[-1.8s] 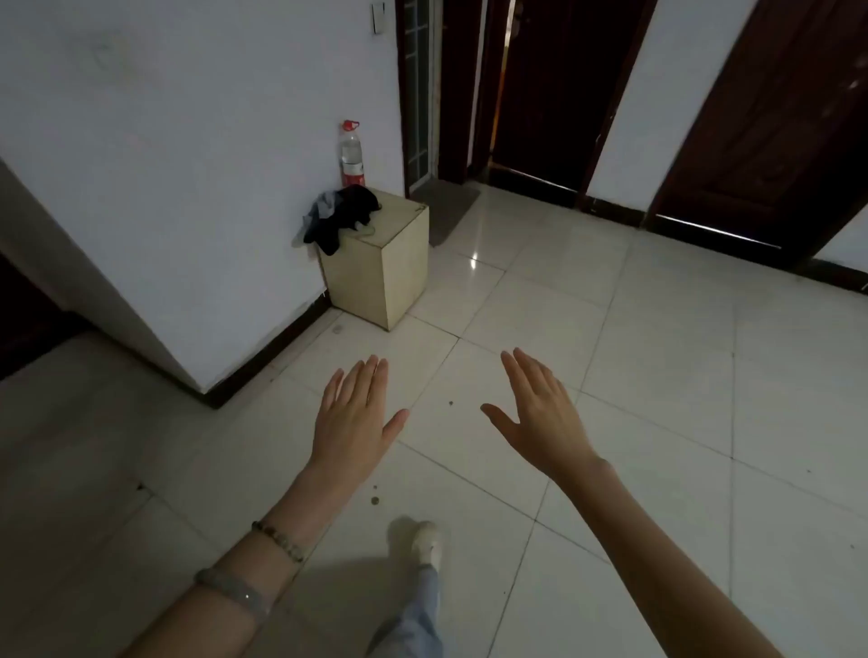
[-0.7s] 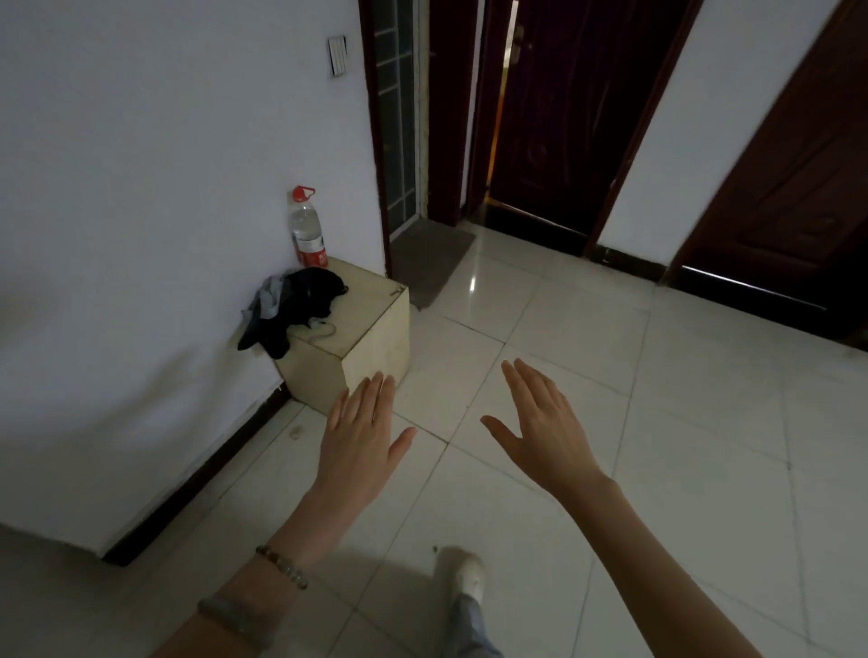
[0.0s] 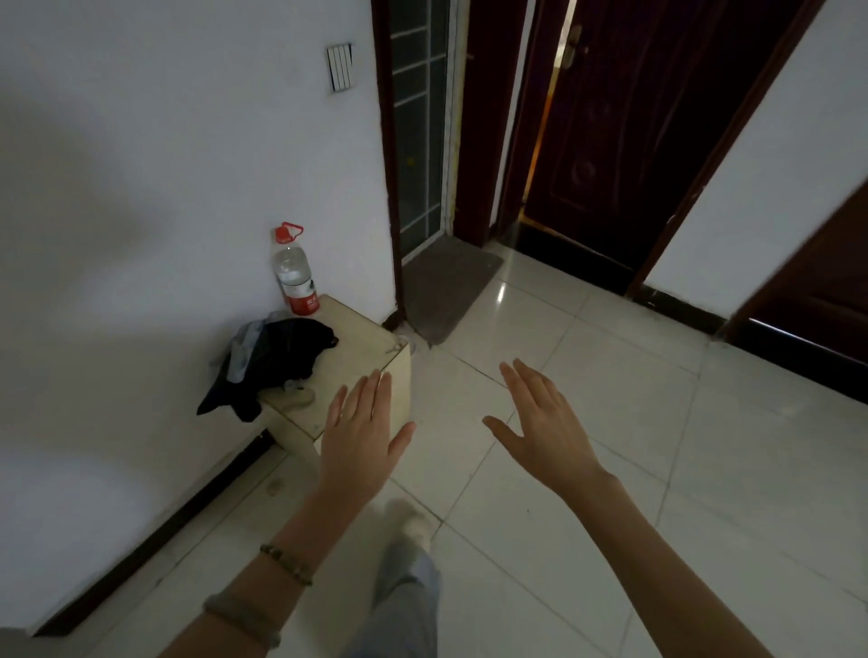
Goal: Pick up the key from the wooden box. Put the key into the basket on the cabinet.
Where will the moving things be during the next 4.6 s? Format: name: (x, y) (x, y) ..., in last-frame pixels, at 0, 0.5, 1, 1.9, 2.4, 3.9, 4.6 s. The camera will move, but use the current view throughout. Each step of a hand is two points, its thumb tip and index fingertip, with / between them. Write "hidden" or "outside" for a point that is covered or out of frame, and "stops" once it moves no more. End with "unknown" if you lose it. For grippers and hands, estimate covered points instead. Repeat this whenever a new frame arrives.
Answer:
small silver key on a ring: (395, 349) (395, 349) (395, 349) (395, 349) (395, 350) (340, 293) (227, 486)
left hand: (410, 422)/(380, 391) (406, 273)/(383, 273) (393, 243)/(367, 243) (380, 331)/(356, 328) (377, 355)/(355, 358) (332, 341)/(286, 363) (271, 569)/outside
right hand: (485, 417)/(505, 364) (454, 264)/(465, 234) (430, 235)/(432, 213) (409, 315)/(403, 303) (403, 341)/(394, 341) (327, 278)/(327, 279) (200, 485)/(205, 476)

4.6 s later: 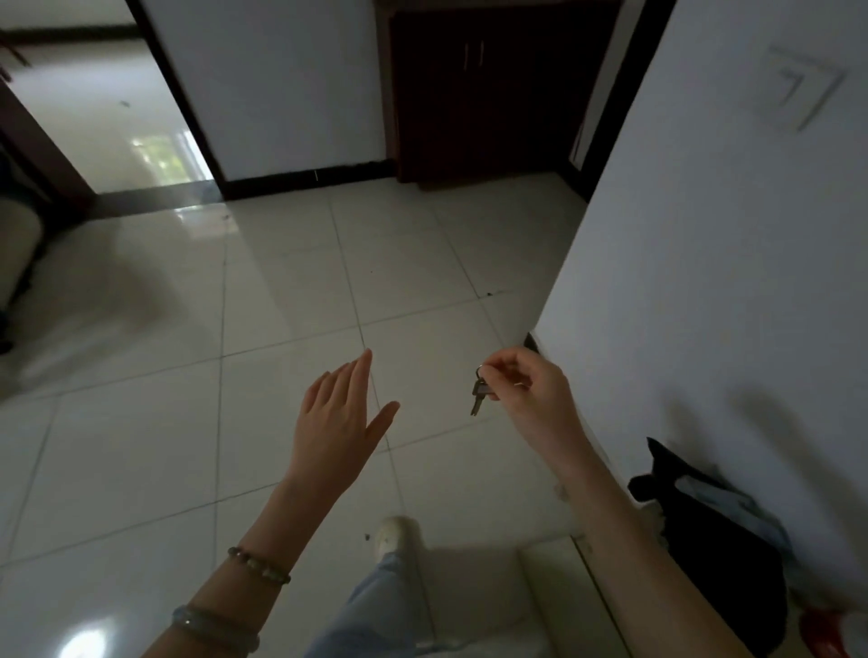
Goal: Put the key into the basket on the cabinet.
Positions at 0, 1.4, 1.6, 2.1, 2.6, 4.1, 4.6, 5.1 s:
small silver key on a ring: (479, 393) (471, 92) (475, 77) (476, 27) (500, 10) outside outside outside
left hand: (396, 401)/(361, 359) (433, 108)/(418, 89) (440, 91)/(426, 75) (452, 43)/(443, 28) (474, 30)/(469, 12) outside outside outside
right hand: (481, 371)/(482, 373) (474, 84)/(474, 82) (478, 69)/(478, 69) (480, 21)/(480, 21) (506, 5)/(505, 7) outside outside outside

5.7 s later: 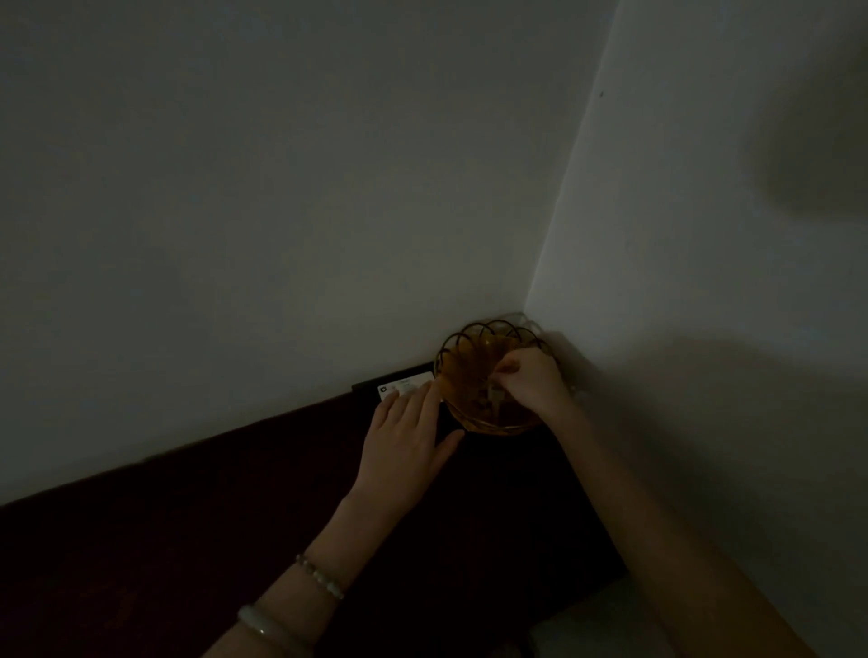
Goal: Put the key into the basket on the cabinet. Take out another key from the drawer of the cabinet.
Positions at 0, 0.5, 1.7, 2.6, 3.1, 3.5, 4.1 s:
small silver key on a ring: (495, 396) (495, 397) (464, 469) hidden hidden hidden hidden
left hand: (458, 434)/(432, 386) (452, 424)/(424, 378) (382, 577)/(344, 503) outside unknown
right hand: (492, 376)/(490, 375) (504, 378)/(504, 379) (436, 587)/(469, 506) outside unknown

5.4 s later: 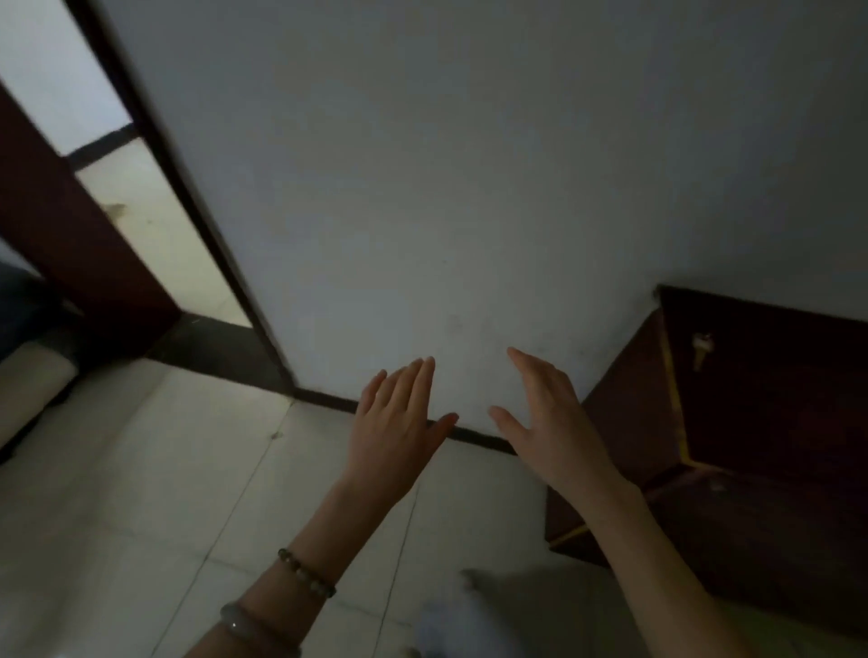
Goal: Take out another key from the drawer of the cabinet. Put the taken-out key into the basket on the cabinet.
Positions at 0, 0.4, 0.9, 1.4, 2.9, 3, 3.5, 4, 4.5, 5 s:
long brass key: (701, 349) (701, 349) (701, 349) (701, 349) hidden hidden (645, 401) (628, 546) outside outside
left hand: (453, 417)/(422, 366) (538, 328)/(524, 287) (610, 300)/(617, 264) (625, 332)/(657, 304) (633, 348)/(668, 333) (633, 351)/(669, 333) (633, 376)/(683, 362) (650, 479)/(717, 487) outside outside
right hand: (488, 403)/(507, 342) (575, 332)/(597, 292) (640, 317)/(679, 292) (676, 332)/(715, 324) (707, 336)/(709, 330) (708, 335)/(707, 327) (678, 394)/(685, 388) (660, 554)/(686, 553) outside outside

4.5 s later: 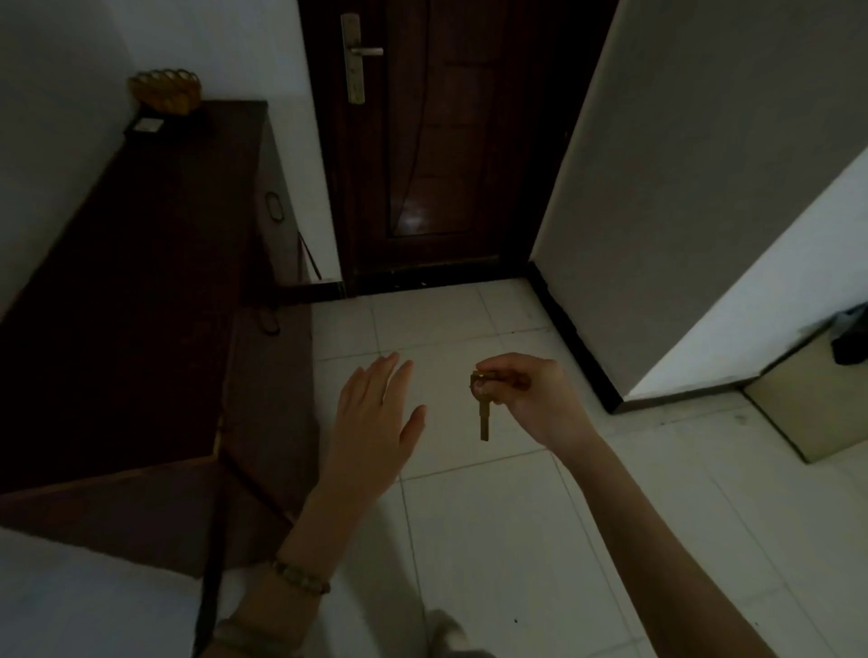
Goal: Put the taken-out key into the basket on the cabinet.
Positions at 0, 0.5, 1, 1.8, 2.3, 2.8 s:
long brass key: (483, 407) (486, 318) (422, 211) (357, 123) (318, 102) (234, 72)
left hand: (419, 408)/(405, 366) (426, 343)/(401, 300) (382, 227)/(358, 197) (333, 139)/(312, 120) (296, 116)/(274, 99) (217, 87)/(190, 71)
right hand: (480, 388)/(474, 371) (483, 303)/(476, 290) (419, 200)/(413, 191) (355, 115)/(347, 110) (314, 96)/(306, 90) (231, 67)/(221, 61)

